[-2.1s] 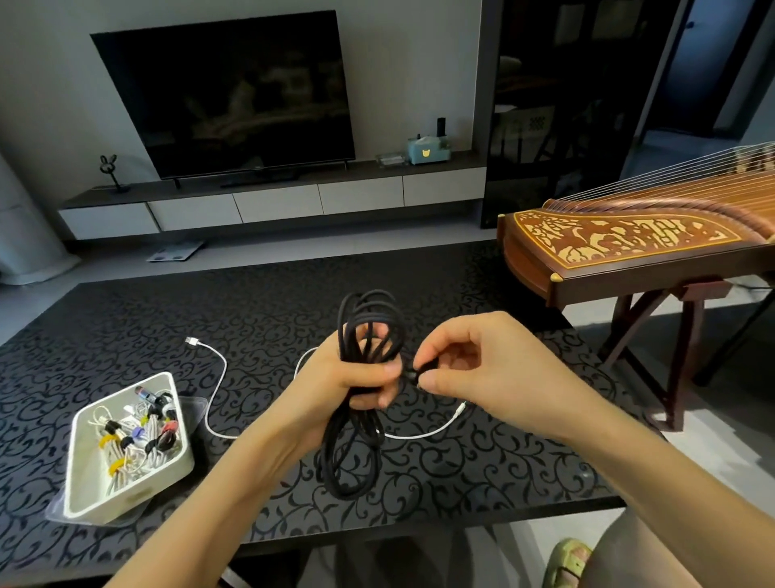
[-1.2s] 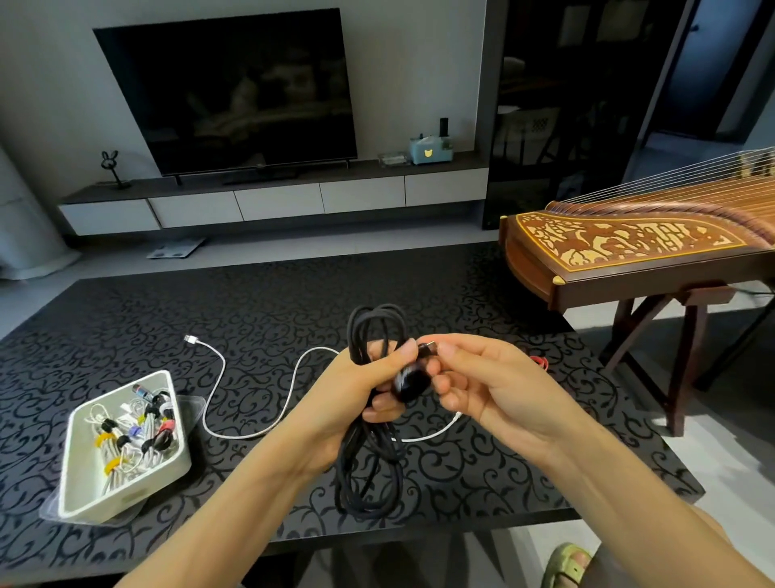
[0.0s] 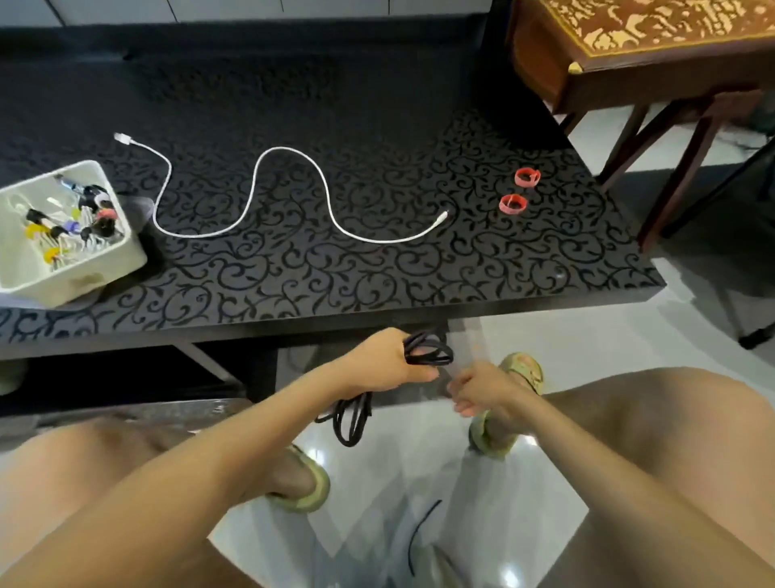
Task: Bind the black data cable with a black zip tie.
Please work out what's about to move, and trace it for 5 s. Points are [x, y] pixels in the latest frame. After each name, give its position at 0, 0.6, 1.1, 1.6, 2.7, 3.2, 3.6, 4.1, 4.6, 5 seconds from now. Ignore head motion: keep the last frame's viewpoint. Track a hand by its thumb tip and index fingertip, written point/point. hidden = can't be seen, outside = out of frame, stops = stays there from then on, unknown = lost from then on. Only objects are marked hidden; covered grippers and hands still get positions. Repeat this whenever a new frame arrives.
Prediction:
coiled black data cable: [378, 382] [393, 406] [384, 401] [368, 404] [337, 284] [342, 281] [334, 265] [328, 236] [326, 213] [329, 201]
black velcro cable tie: hidden hidden hidden [420, 382] [386, 229] [374, 230] [380, 197] [375, 133] [373, 68] [373, 37]
left hand: [437, 373]/[417, 377] [425, 384]/[413, 393] [416, 382]/[405, 391] [418, 371]/[396, 373] [385, 236]/[368, 249] [362, 227]/[347, 244] [368, 223]/[368, 231] [359, 167]/[331, 182] [368, 130]/[339, 152] [371, 115]/[351, 147]
right hand: [455, 394]/[451, 397] [468, 415]/[457, 400] [441, 408]/[440, 412] [424, 379]/[421, 392] [381, 222]/[382, 237] [375, 237]/[370, 244] [382, 207]/[363, 217] [375, 187]/[369, 178] [376, 143]/[393, 129] [379, 123]/[370, 129]

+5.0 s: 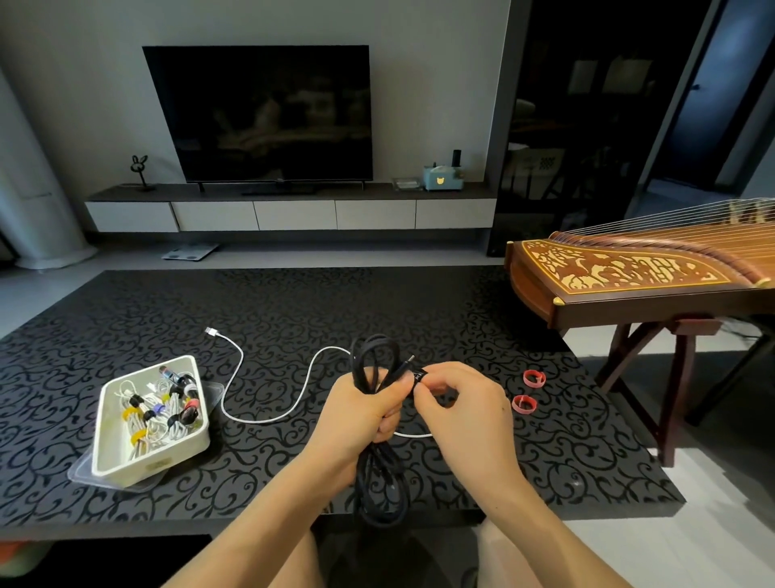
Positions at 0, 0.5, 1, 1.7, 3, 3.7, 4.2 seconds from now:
coiled black data cable: [379, 436] [387, 418] [417, 403] [401, 450] [388, 454] [399, 454] [383, 455]
black velcro cable tie: [419, 377] [443, 368] [461, 384] [438, 390] [454, 422] [445, 411] [447, 395]
left hand: [410, 376]/[397, 401] [440, 380]/[438, 384] [429, 409]/[437, 411] [425, 397]/[420, 410] [443, 403]/[442, 414] [439, 405]/[433, 419] [428, 403]/[405, 416]
right hand: [416, 383]/[410, 387] [435, 372]/[445, 393] [437, 393]/[437, 402] [439, 402]/[445, 414] [443, 402]/[440, 424] [443, 406]/[441, 425] [481, 380]/[487, 400]

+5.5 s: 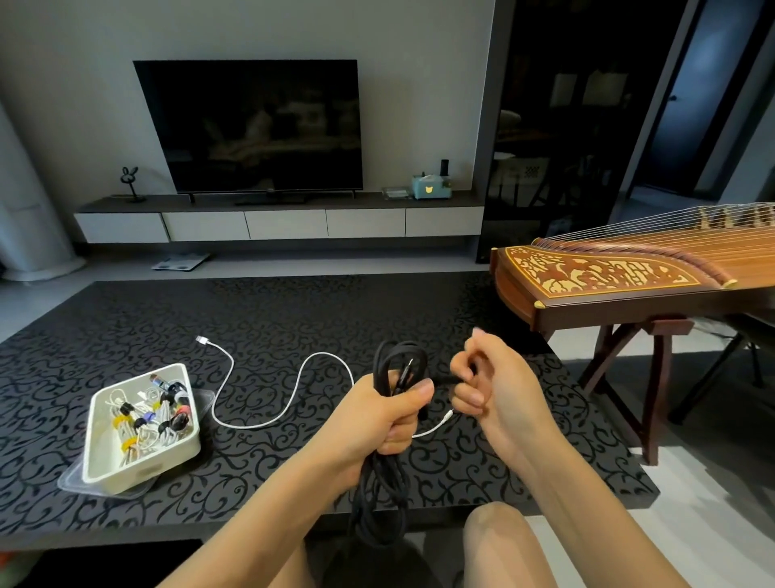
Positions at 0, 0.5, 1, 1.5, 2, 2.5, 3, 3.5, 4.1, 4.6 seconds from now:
coiled black data cable: [387, 446] [376, 461] [378, 462] [398, 455] [408, 439] [416, 428] [405, 418] [411, 408] [432, 380] [446, 403]
black velcro cable tie: [443, 379] [430, 424] [451, 407] [434, 356] [438, 399] [428, 398] [443, 390] [405, 354] [408, 346] [454, 362]
left hand: [431, 387]/[406, 403] [436, 419]/[419, 426] [429, 389]/[410, 420] [433, 436]/[418, 413] [443, 429]/[445, 436] [415, 362]/[438, 406] [413, 357]/[412, 376] [410, 348]/[422, 358] [413, 342]/[405, 373] [442, 364]/[451, 383]
right hand: [462, 335]/[472, 356] [415, 408]/[443, 428] [446, 401]/[454, 414] [462, 314]/[445, 328] [479, 328]/[476, 336] [488, 328]/[484, 333] [474, 343]/[470, 355] [410, 366]/[405, 365] [420, 393]/[418, 390] [447, 359]/[440, 364]

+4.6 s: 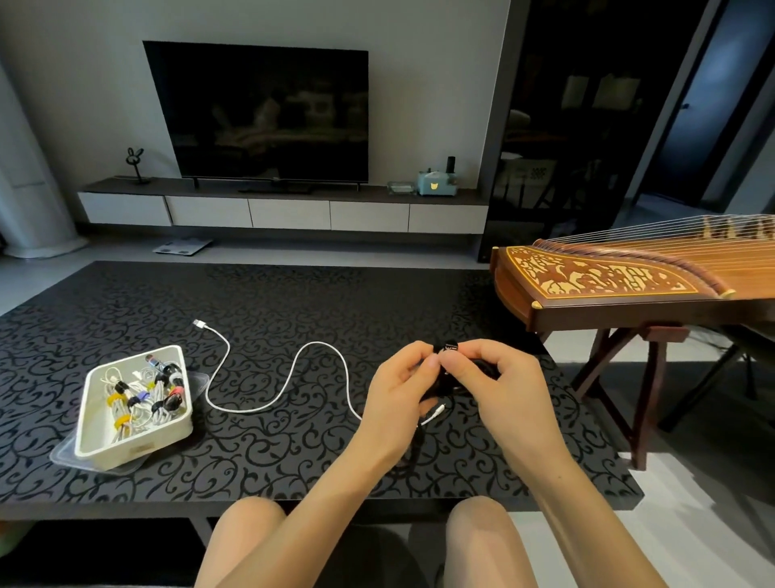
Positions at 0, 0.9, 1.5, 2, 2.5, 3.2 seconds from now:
coiled black data cable: [436, 394] [462, 390] [494, 392] [500, 376] [509, 396] [437, 402]
black velcro cable tie: [446, 354] [496, 336] [518, 339] [505, 346] [514, 392] [440, 352]
left hand: [434, 356]/[442, 376] [483, 328]/[491, 334] [509, 351]/[506, 360] [506, 366]/[503, 374] [519, 382]/[536, 341] [438, 345]/[428, 387]
right hand: [439, 351]/[431, 355] [509, 301]/[493, 305] [525, 320]/[510, 329] [484, 315]/[492, 344] [496, 388]/[493, 397] [460, 370]/[439, 371]

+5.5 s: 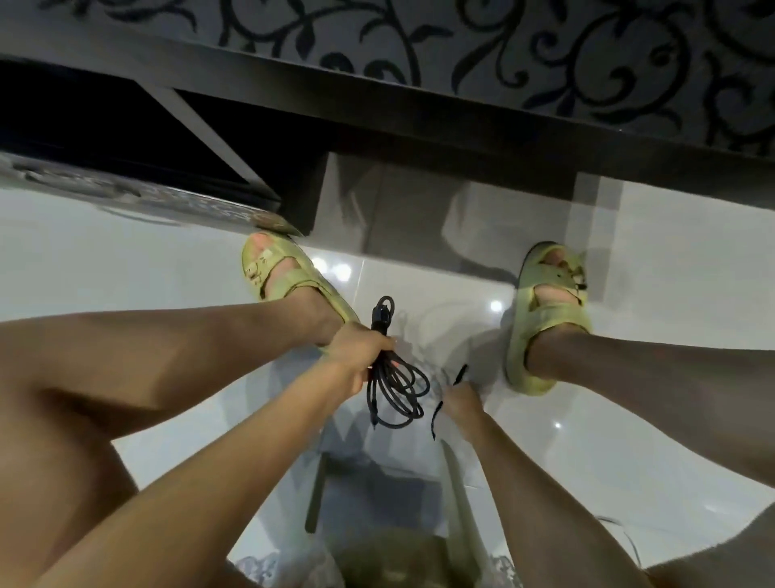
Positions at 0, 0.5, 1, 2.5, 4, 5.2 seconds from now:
coiled black data cable: [387, 370] [405, 362] hidden hidden hidden hidden
black velcro cable tie: [380, 320] [376, 288] hidden hidden hidden hidden
left hand: [393, 346]/[387, 343] [407, 318]/[409, 313] unknown

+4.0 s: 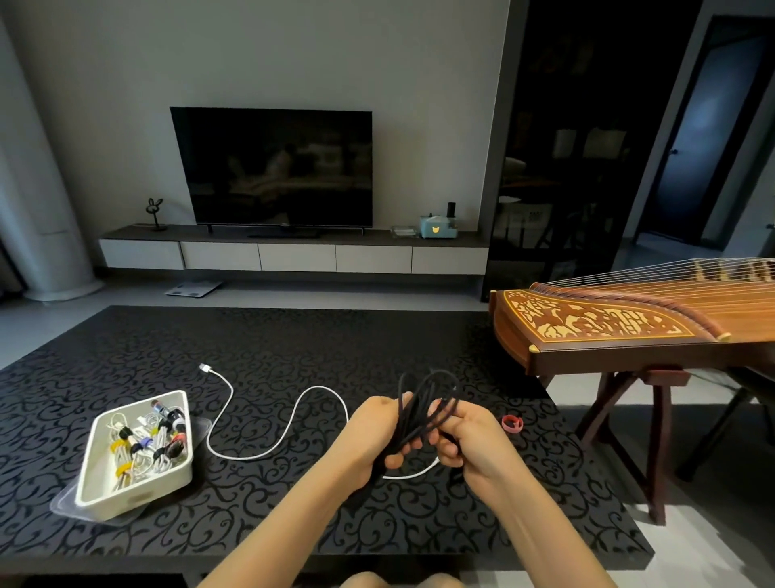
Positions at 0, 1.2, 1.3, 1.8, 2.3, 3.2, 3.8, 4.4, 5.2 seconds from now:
coiled black data cable: [406, 430] [448, 402] [454, 404] [465, 408] [463, 415] [449, 401] [454, 409] [429, 422] [432, 430]
black velcro cable tie: [361, 491] hidden hidden hidden hidden hidden hidden hidden [418, 458]
black velcro cable tie: [451, 441] [458, 378] [460, 380] [478, 387] [471, 391] [459, 368] [467, 381] [466, 387] [466, 395]
left hand: [414, 403]/[428, 426] [454, 377]/[463, 383] [458, 377]/[463, 384] [470, 388]/[487, 388] [462, 390]/[465, 406] [452, 372]/[467, 366] [462, 377]/[473, 381] [464, 393]/[453, 413] [450, 407]/[456, 422]
right hand: [432, 423]/[424, 420] [463, 357]/[461, 391] [468, 361]/[464, 389] [485, 358]/[483, 410] [477, 359]/[476, 407] [469, 369]/[460, 366] [466, 362]/[462, 367] [505, 386]/[478, 385] [498, 419]/[474, 402]

